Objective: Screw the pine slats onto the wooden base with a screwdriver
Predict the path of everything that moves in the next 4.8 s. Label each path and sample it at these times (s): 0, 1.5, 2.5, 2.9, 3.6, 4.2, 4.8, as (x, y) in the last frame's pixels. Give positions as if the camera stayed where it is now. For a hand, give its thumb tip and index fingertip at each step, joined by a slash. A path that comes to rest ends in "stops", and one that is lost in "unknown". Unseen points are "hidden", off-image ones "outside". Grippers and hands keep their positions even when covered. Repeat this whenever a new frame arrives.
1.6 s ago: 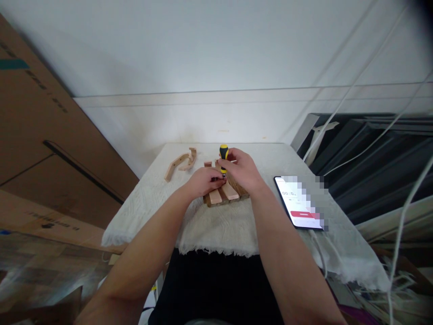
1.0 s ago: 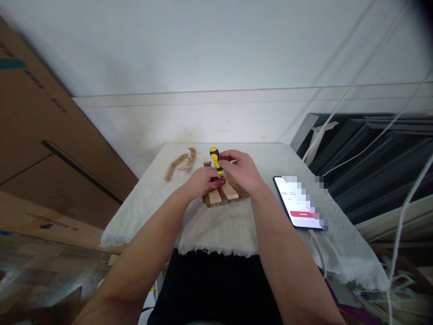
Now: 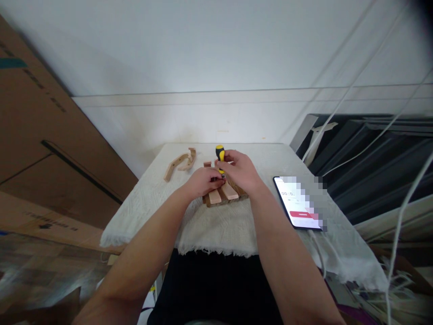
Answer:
yellow and black screwdriver: (221, 158) (224, 160) (230, 161) (225, 158) (220, 159) (223, 158) (225, 158)

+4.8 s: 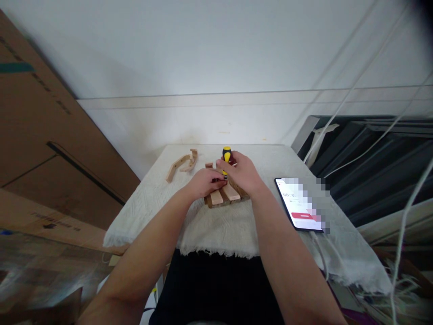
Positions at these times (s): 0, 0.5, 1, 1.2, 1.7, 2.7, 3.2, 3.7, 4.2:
right hand: (219, 162)/(223, 163) (215, 166)/(225, 166) (216, 166)/(226, 165) (217, 166)/(223, 164) (217, 167)/(226, 164) (224, 157)/(220, 147) (221, 160)/(216, 152) (218, 164)/(221, 162) (221, 162)/(220, 154)

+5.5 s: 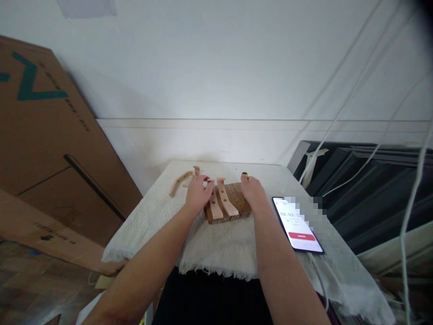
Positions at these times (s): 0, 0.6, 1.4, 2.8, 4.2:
yellow and black screwdriver: (244, 177) (239, 181) (232, 179) (236, 181) (243, 177)
dark wooden base: (229, 201) (220, 196) (214, 196) (214, 196) (225, 191)
curved pine slat: (214, 202) (200, 195) (199, 195) (199, 195) (212, 175)
curved pine slat: (225, 200) (211, 193) (209, 194) (209, 194) (221, 179)
curved pine slat: (196, 172) (196, 172) (186, 177) (211, 170) (232, 187)
left hand: (210, 181)/(210, 180) (199, 179)/(202, 170) (182, 177)/(189, 176) (204, 179)/(206, 173) (198, 174)/(202, 173)
right hand: (242, 173)/(239, 183) (240, 170)/(237, 179) (235, 168)/(228, 178) (231, 173)/(231, 174) (233, 181)/(236, 186)

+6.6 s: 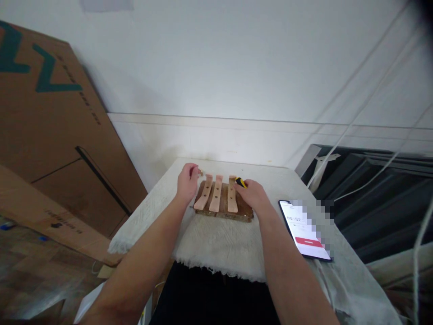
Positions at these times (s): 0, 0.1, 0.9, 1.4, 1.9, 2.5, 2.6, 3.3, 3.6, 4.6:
yellow and black screwdriver: (242, 182) (243, 180) (230, 184) (231, 182) (240, 181) (238, 184) stops
curved pine slat: (204, 194) (206, 193) (202, 198) (201, 199) (207, 184) (207, 185) (207, 186) (207, 185) (207, 184) (208, 181)
left hand: (198, 169)/(199, 170) (202, 168)/(204, 168) (219, 182)/(221, 180) (221, 180)/(226, 182) (224, 201)/(232, 204) (223, 214)/(232, 212) (223, 217)/(233, 214) (230, 219)/(229, 215) (231, 219)/(231, 214) (229, 200)/(226, 200)
right hand: (235, 184)/(239, 190) (236, 181)/(239, 187) (223, 186)/(221, 183) (224, 183)/(224, 179) (236, 182)/(239, 186) (233, 187)/(237, 191) (234, 187)/(236, 194) (234, 189)/(236, 193) (236, 186)/(236, 188) (233, 187)/(233, 189)

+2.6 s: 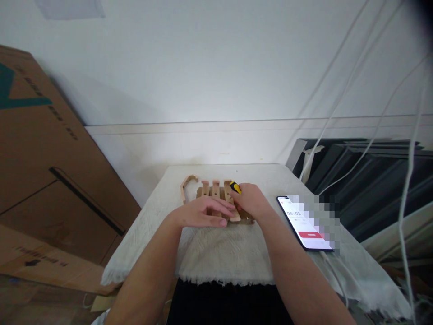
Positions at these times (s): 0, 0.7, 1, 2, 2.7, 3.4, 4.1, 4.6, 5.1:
yellow and black screwdriver: (235, 187) (234, 189) (236, 186) (234, 187) (251, 174) (244, 178) stops
curved pine slat: (205, 193) (205, 192) (205, 191) (205, 187) (203, 205) stops
curved pine slat: (216, 196) (216, 195) (216, 194) (216, 193) (217, 204) stops
left hand: (228, 226)/(237, 220) (235, 226)/(233, 221) (236, 225)/(234, 220) (232, 206)/(228, 206) (234, 198)/(232, 207) (233, 200)/(229, 208) (233, 202)/(231, 208) (233, 203)/(235, 203) (231, 201)/(234, 201)
right hand: (232, 191)/(236, 197) (233, 192)/(235, 196) (235, 189)/(235, 191) (232, 190)/(232, 192) (247, 166)/(250, 179) (238, 172)/(243, 183) (237, 173)/(243, 184) (234, 174)/(237, 181) (234, 174)/(238, 181)

